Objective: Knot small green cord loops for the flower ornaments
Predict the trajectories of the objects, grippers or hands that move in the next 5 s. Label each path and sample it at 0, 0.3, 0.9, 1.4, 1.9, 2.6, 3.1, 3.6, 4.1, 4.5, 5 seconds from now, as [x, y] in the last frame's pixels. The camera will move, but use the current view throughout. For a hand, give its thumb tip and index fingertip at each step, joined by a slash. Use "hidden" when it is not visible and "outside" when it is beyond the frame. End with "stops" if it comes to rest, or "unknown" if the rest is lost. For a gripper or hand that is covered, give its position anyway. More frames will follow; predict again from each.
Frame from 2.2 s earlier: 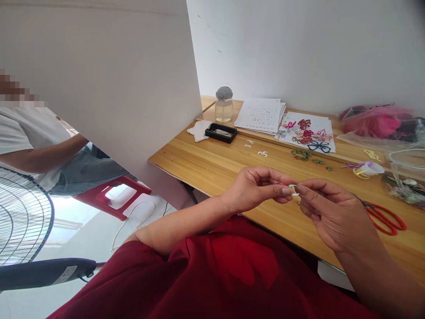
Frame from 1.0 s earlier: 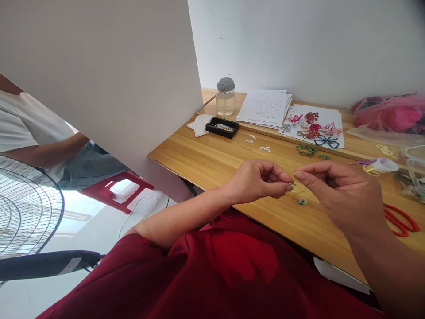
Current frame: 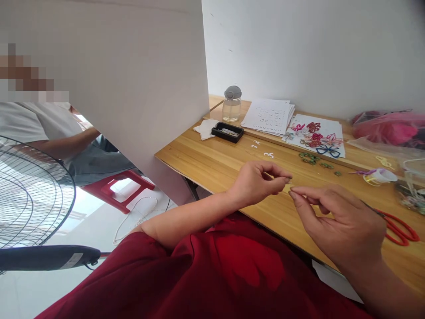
small green cord loop piece with thin thread: [290, 182] [301, 188] [301, 181] [299, 186] [303, 184] [291, 178] [304, 183] [301, 167] [290, 161] [283, 162] [285, 165]
left hand: [295, 182]/[290, 180] [312, 197]/[301, 190] [322, 186]/[298, 180] [306, 193]/[298, 185] [323, 195]/[300, 184] [296, 178]/[287, 177] [317, 193]/[298, 184] [311, 171]/[296, 167] [296, 158]/[290, 161] [293, 157]/[282, 161] [288, 165]/[284, 164]
right hand: [299, 192]/[294, 191] [311, 174]/[309, 175] [303, 188]/[304, 191] [308, 190]/[304, 191] [303, 181]/[305, 184] [293, 187]/[292, 187] [306, 174]/[304, 176] [299, 158]/[297, 166] [288, 159]/[287, 166] [285, 163]/[285, 169] [289, 169]/[288, 171]

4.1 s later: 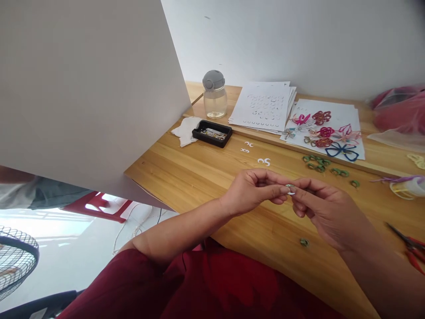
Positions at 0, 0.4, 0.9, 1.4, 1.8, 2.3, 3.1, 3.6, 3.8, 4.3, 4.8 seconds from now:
small green cord loop piece with thin thread: [290, 190] [281, 187] [284, 190] [293, 202] [292, 197] [284, 192] [286, 198] [293, 191] [294, 188] [285, 183] [285, 184]
left hand: [301, 196]/[290, 186] [295, 187]/[280, 184] [288, 191]/[282, 187] [307, 215]/[290, 200] [306, 205]/[290, 188] [296, 197]/[284, 187] [298, 195]/[281, 194] [312, 186]/[289, 189] [311, 186]/[289, 187] [296, 174]/[282, 183] [294, 175]/[282, 184]
right hand: [287, 187]/[286, 191] [283, 188]/[284, 191] [289, 199]/[288, 198] [297, 194]/[293, 194] [291, 187]/[290, 187] [284, 192]/[287, 197] [284, 196]/[282, 202] [298, 190]/[295, 189] [299, 181]/[296, 188] [288, 182]/[291, 178] [286, 183]/[290, 179]

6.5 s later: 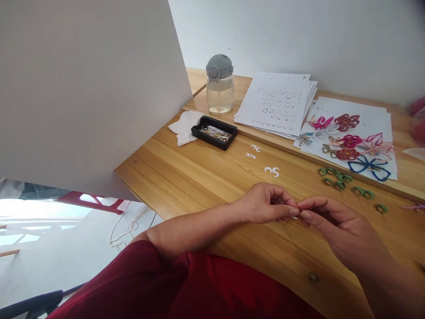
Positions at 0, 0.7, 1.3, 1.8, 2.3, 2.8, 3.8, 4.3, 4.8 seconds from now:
small green cord loop piece with thin thread: [297, 214] [298, 219] [297, 212] [296, 209] [292, 207] [299, 207] [356, 294] [367, 303] [341, 276]
left hand: [320, 224]/[294, 210] [318, 233]/[297, 216] [304, 216]/[292, 210] [298, 209]/[292, 209] [291, 207]/[289, 209] [321, 214]/[295, 205] outside/[343, 284] unknown
right hand: [299, 212]/[296, 209] [299, 216]/[299, 214] [299, 210]/[294, 207] [294, 208]/[294, 206] [292, 204]/[292, 207] [310, 208]/[306, 199] [348, 275]/[349, 266] [364, 288]/[362, 272] [335, 280]/[328, 244]

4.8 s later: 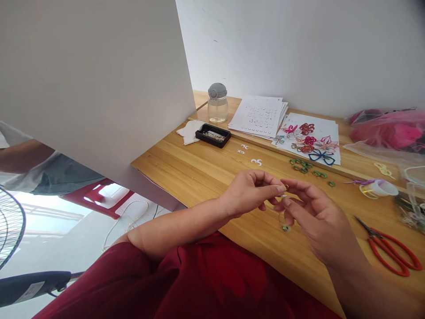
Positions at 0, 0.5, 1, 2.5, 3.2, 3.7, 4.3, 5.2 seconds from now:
small green cord loop piece with thin thread: [284, 192] [279, 195] [281, 194] [284, 194] [289, 192] [290, 194] [293, 194] [297, 193]
left hand: [301, 192]/[280, 191] [298, 198]/[275, 194] [297, 199]/[276, 195] [291, 185]/[279, 195] [303, 207]/[290, 183] [298, 201]/[286, 191] [300, 199]/[289, 193] [309, 193]/[294, 192]
right hand: [281, 196]/[281, 184] [281, 197]/[280, 184] [278, 198]/[280, 191] [287, 191]/[291, 195] [291, 191]/[292, 192] [291, 191]/[292, 193] [296, 189]/[298, 192] [298, 190]/[300, 194]

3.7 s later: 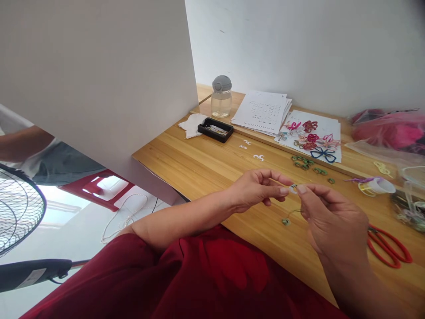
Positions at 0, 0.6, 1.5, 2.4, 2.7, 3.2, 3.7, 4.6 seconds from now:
small green cord loop piece with thin thread: [294, 188] [297, 187] [301, 187] [293, 183] [291, 186] [296, 186] [284, 177] [290, 187]
left hand: [303, 193]/[289, 185] [305, 191]/[293, 187] [315, 185]/[298, 186] [306, 180]/[288, 182] [297, 187]/[287, 186] [311, 194]/[289, 188] [297, 175]/[278, 175] [303, 193]/[282, 187]
right hand: [295, 184]/[295, 187] [300, 182]/[301, 186] [302, 183]/[303, 188] [295, 194]/[294, 190] [298, 193]/[292, 193] [294, 178]/[295, 179] [280, 187]/[282, 190] [301, 173]/[295, 174]

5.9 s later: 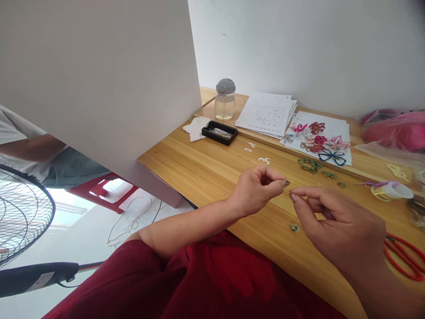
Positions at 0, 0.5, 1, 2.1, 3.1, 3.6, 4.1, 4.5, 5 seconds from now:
small green cord loop piece with thin thread: [287, 183] [291, 193] [295, 187] [296, 190] [286, 185] [292, 194] [289, 182] [291, 184] [293, 184]
left hand: [301, 184]/[281, 182] [307, 196]/[284, 192] [306, 188]/[287, 186] [310, 199]/[291, 193] [292, 187]/[282, 186] [309, 201]/[289, 194] [303, 181]/[284, 183] [302, 180]/[291, 180] [301, 180]/[290, 183]
right hand: [298, 195]/[294, 194] [307, 184]/[300, 185] [292, 183]/[292, 188] [299, 178]/[299, 180] [296, 197]/[289, 192] [294, 185]/[295, 186] [289, 185]/[294, 185] [291, 181]/[296, 184] [295, 179]/[298, 186]

